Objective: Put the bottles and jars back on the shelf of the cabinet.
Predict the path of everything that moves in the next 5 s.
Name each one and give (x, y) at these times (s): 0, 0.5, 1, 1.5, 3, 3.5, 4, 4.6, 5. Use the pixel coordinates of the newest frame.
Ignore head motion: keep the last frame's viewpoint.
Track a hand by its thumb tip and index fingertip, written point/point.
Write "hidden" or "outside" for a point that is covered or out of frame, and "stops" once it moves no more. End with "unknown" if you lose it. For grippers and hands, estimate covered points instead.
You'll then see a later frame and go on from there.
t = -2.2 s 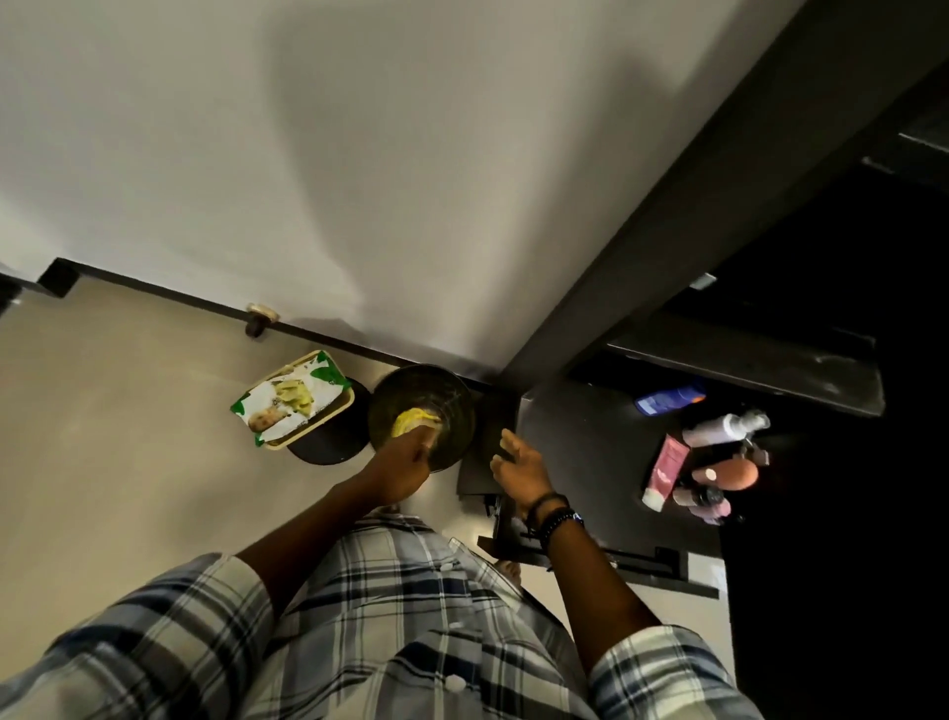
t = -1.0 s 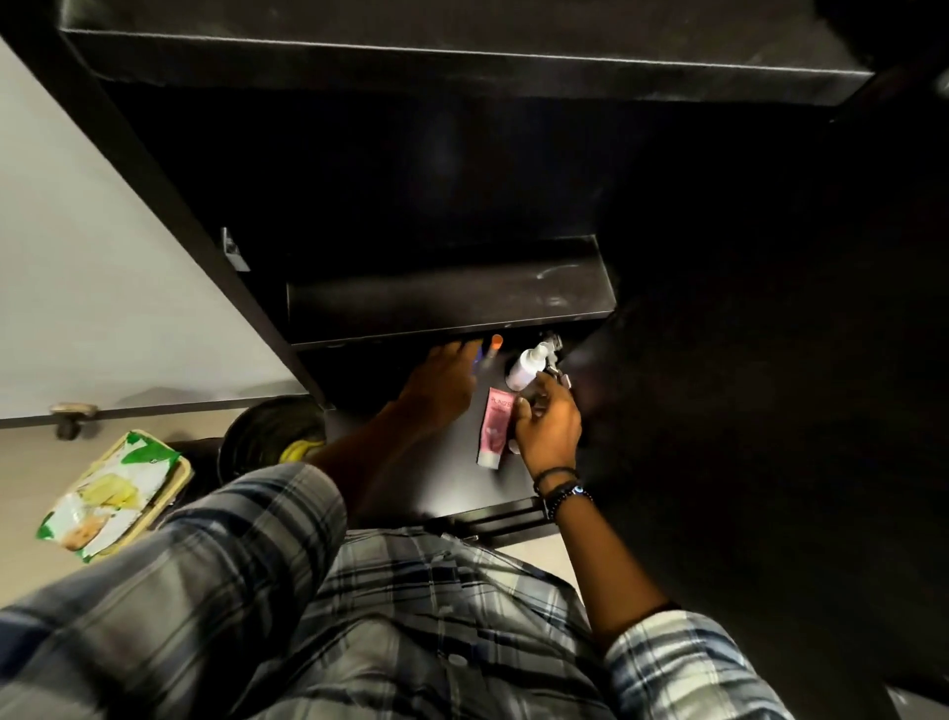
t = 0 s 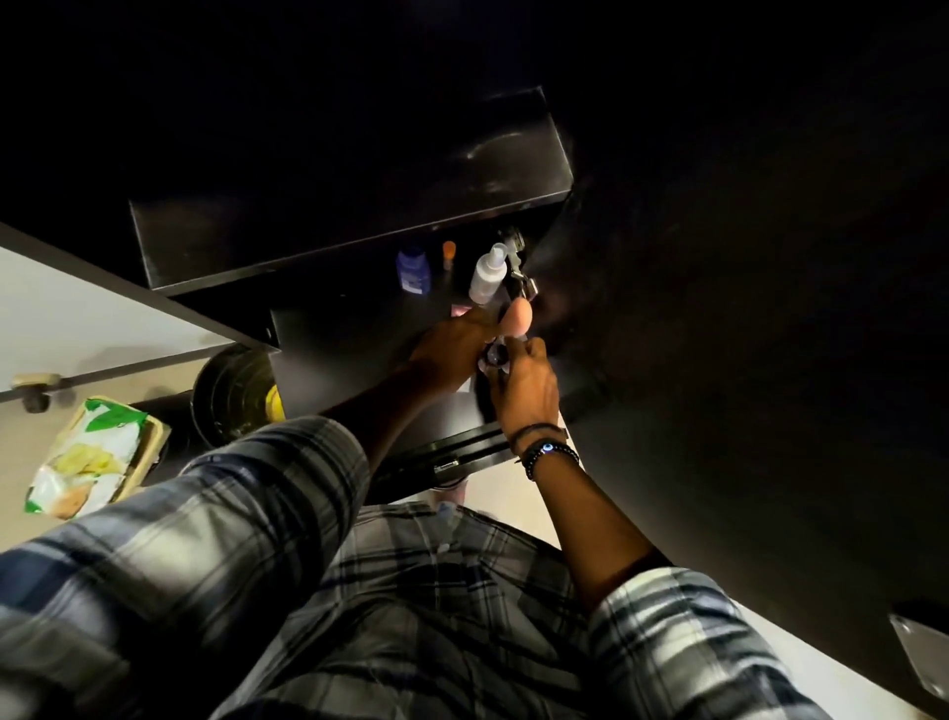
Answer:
dark nail polish with white cap: (475, 345) (460, 345) (291, 303) hidden hidden hidden hidden hidden hidden
slim black-capped cosmetic bottles: (495, 356) (498, 355) (363, 282) hidden hidden hidden hidden hidden hidden
left hand: (489, 345)/(497, 334) (452, 354)/(463, 327) (248, 301)/(260, 257) unknown
right hand: (495, 359)/(505, 346) (490, 364)/(508, 342) (367, 293)/(390, 246) unknown

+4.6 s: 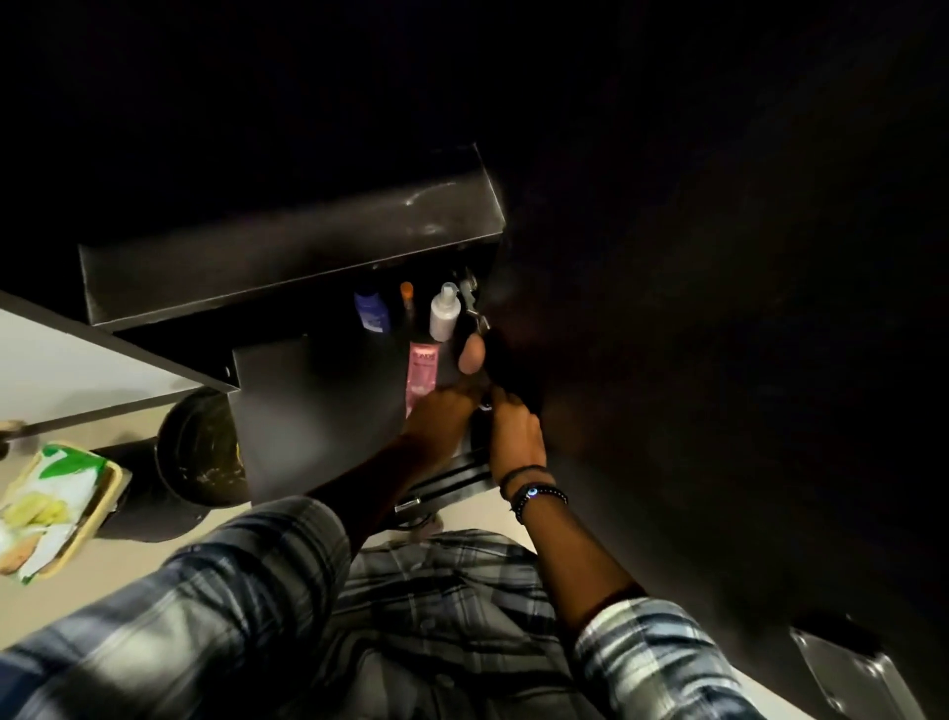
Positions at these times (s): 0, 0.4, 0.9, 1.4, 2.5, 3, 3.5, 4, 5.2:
slim pink bottle: (456, 400) (451, 398) (257, 300) hidden hidden hidden hidden hidden hidden
nail polish with blue label: (486, 404) (478, 405) (348, 285) hidden hidden hidden hidden hidden hidden
blue bottle: (372, 310) (372, 310) (372, 310) (372, 310) (372, 310) (372, 310) (372, 310) hidden outside
white spray bottle: (443, 312) (443, 312) (443, 312) (443, 312) (443, 312) (443, 312) (443, 312) (440, 313) (29, 221)
left hand: (467, 411)/(482, 396) (432, 402)/(450, 382) (232, 288)/(240, 236) unknown
right hand: (500, 410)/(489, 393) (496, 412)/(489, 396) (375, 277)/(375, 243) unknown

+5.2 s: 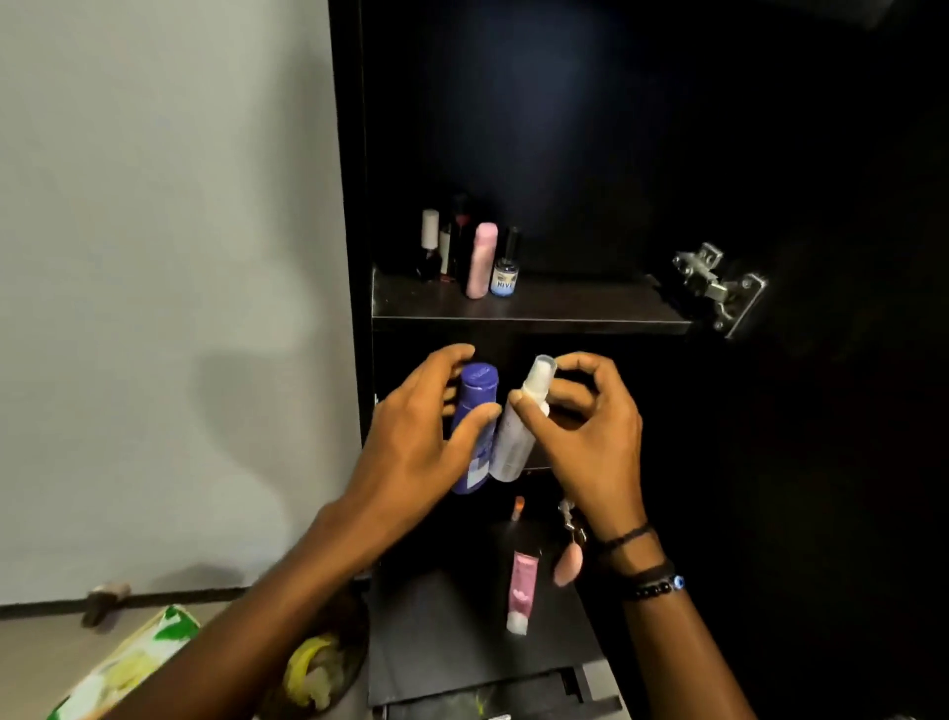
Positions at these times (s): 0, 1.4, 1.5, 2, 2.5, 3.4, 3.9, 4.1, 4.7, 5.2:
blue bottle: (474, 426) outside outside outside outside outside hidden hidden hidden hidden
white spray bottle: (520, 420) outside outside outside outside outside hidden hidden hidden hidden
left hand: (498, 411)/(473, 348) outside outside outside outside (465, 103)/outside (475, 482)/(482, 421) (483, 562)/(487, 507) (519, 612)/(503, 597) (534, 608)/(510, 600)
right hand: (516, 396)/(553, 369) outside outside outside outside outside (513, 447)/(570, 411) (526, 562)/(586, 523) (557, 599)/(575, 546) (577, 572)/(569, 547)

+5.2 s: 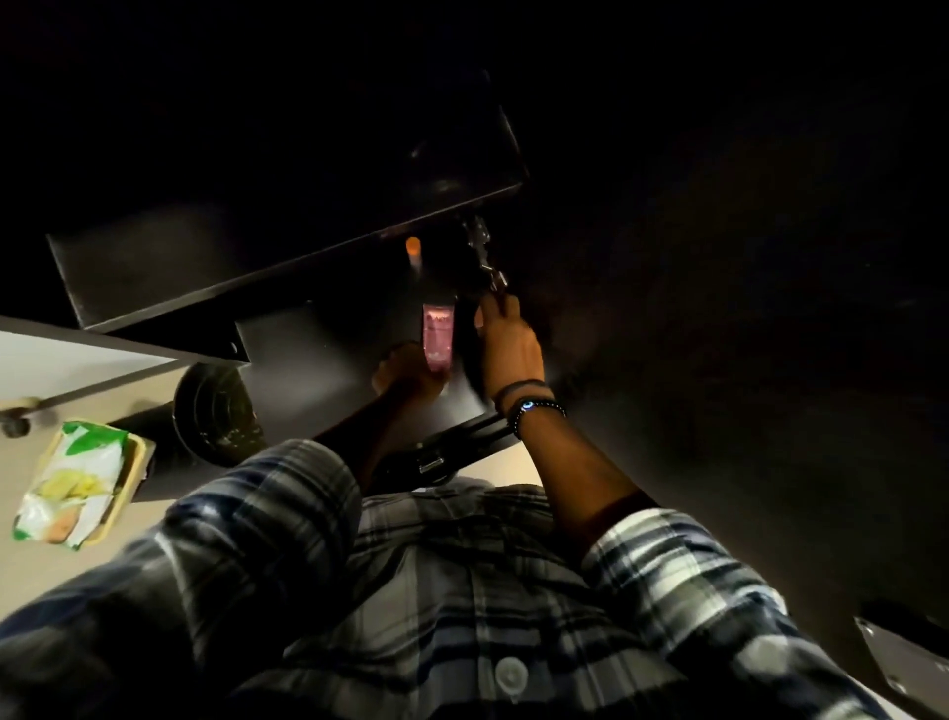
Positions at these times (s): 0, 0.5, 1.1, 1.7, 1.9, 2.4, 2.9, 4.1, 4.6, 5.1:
pink tube with white cap: (437, 344) (378, 337) (81, 298) (102, 228) (125, 228) (132, 221) (153, 241) (174, 225) stops
peach oval bottle: (483, 315) (457, 310) (199, 236) (103, 153) (131, 151) (155, 108) (170, 122) stops
small orange-capped vial: (414, 255) (414, 255) hidden hidden hidden hidden hidden (411, 258) (381, 295) (298, 268)
left hand: (451, 371)/(424, 362) (366, 362)/(362, 359) (117, 360)/(70, 369) (90, 245)/(73, 237) (130, 270)/(99, 229) (120, 246)/(144, 240) (167, 239)/(174, 220) (321, 333)/(306, 310) (325, 360)/(319, 340) (262, 320)/(274, 298)
right hand: (497, 331)/(487, 299) (464, 329)/(470, 284) (202, 242)/(212, 153) (100, 158)/(73, 65) (135, 155)/(112, 60) (164, 118)/(148, 28) (164, 125)/(159, 40) (406, 259)/(414, 254) (389, 289)/(394, 272) (299, 277)/(302, 230)

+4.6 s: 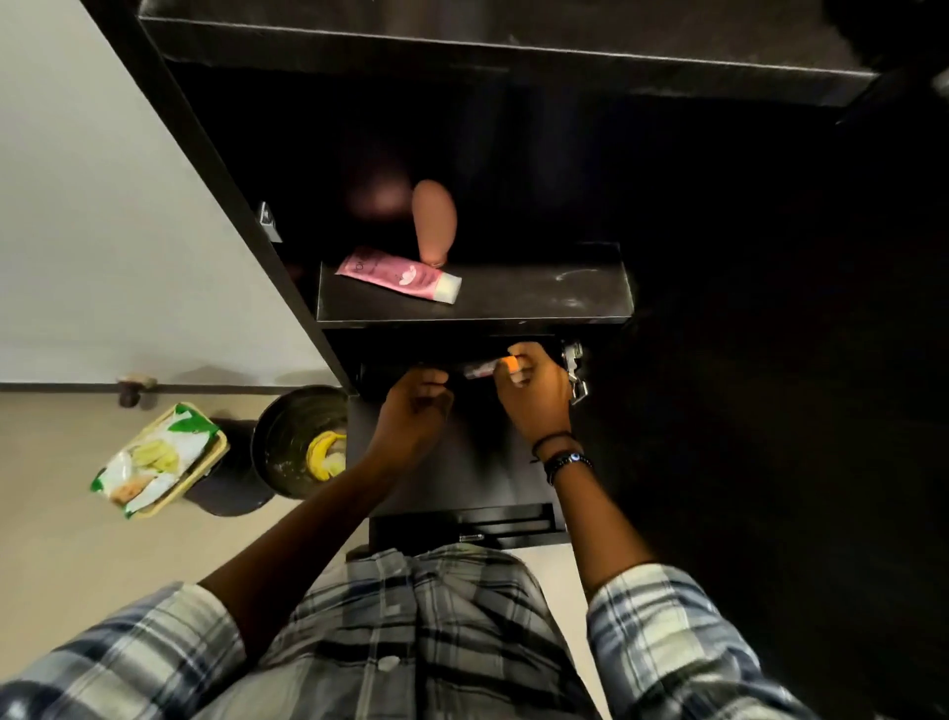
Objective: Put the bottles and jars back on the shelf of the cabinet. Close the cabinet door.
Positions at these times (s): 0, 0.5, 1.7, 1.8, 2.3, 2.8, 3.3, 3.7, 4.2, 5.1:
small orange-capped vial: (494, 367) (476, 321) (474, 229) (475, 229) (465, 239) (465, 239) (465, 239) (465, 239) (465, 239) hidden
black mirrored cabinet door: (801, 401) (801, 401) (801, 401) (801, 401) (801, 401) (801, 401) (801, 401) (801, 401) outside (670, 66)
left hand: (448, 396)/(449, 380) (439, 346)/(453, 334) (398, 331)/(356, 246) (399, 333)/(357, 245) (378, 353)/(337, 273) (355, 421)/(337, 344) (458, 531)/(457, 448) (501, 656)/(509, 563) (469, 643)/(487, 556) (136, 363)/(189, 333)
right hand: (505, 363)/(510, 353) (484, 323)/(498, 297) (467, 245)/(472, 227) (465, 241)/(480, 226) (455, 269)/(501, 228) (432, 382)/(506, 336) (577, 550)/(684, 559) outside outside (253, 388)/(295, 424)

